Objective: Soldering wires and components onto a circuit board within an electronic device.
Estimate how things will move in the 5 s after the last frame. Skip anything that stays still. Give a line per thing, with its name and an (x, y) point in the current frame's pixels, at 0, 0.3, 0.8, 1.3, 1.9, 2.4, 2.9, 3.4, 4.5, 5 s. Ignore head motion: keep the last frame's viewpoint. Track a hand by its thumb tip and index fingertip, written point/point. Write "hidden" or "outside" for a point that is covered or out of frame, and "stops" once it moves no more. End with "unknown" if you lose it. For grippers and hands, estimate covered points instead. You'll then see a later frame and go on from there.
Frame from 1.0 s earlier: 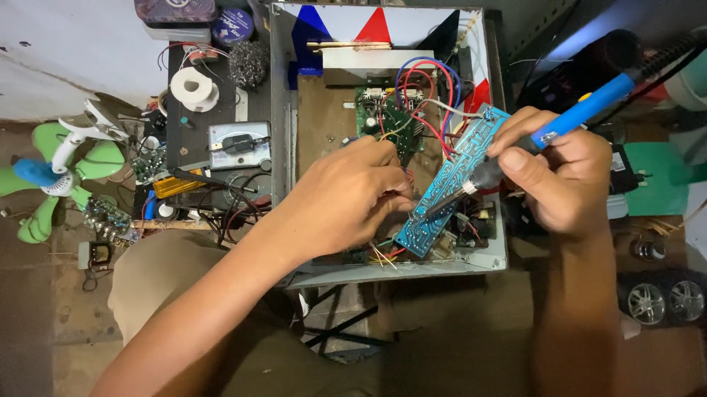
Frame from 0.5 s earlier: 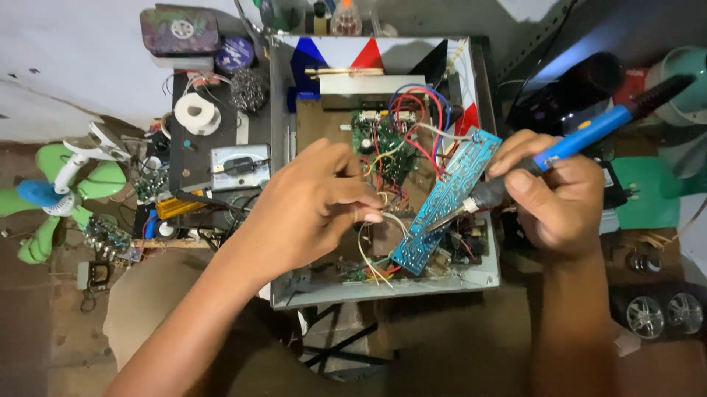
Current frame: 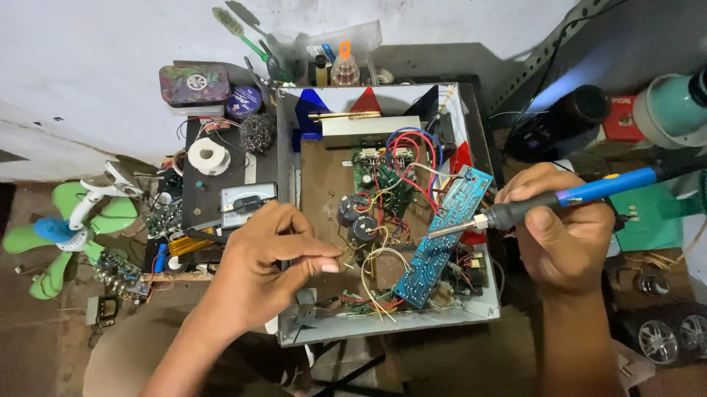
blue soldering iron: (558, 200) (545, 203) (527, 207) (527, 211) (515, 214) stops
left hand: (334, 263)/(341, 253) (345, 270)/(346, 262) (369, 232)/(350, 257) (390, 272)/(378, 265) (399, 263)/(392, 263) (391, 250)/(381, 248) (401, 270)/(402, 256) (399, 261)/(387, 264) (395, 263)/(388, 264) (397, 265)/(398, 251)
right hand: (533, 215)/(517, 198) (526, 217)/(507, 205) (506, 220)/(492, 212) (505, 225)/(492, 216) (492, 229)/(482, 219) stops

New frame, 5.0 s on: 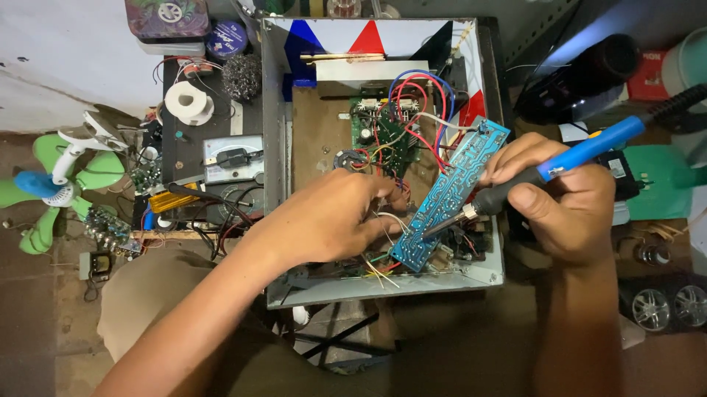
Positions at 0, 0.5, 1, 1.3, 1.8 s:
blue soldering iron: (540, 173) (555, 171) (622, 153) (654, 161) (630, 210)
short piece of solder wire: hidden hidden (310, 172) (284, 186) (288, 201)
left hand: (398, 229)/(399, 214) (404, 234)/(394, 222) (321, 170)/(336, 159) (277, 185)/(283, 180) (274, 192)/(277, 198)
right hand: (514, 191)/(500, 179) (529, 188)/(513, 174) (600, 163)/(574, 150) (634, 183)/(588, 165) (612, 244)/(555, 218)

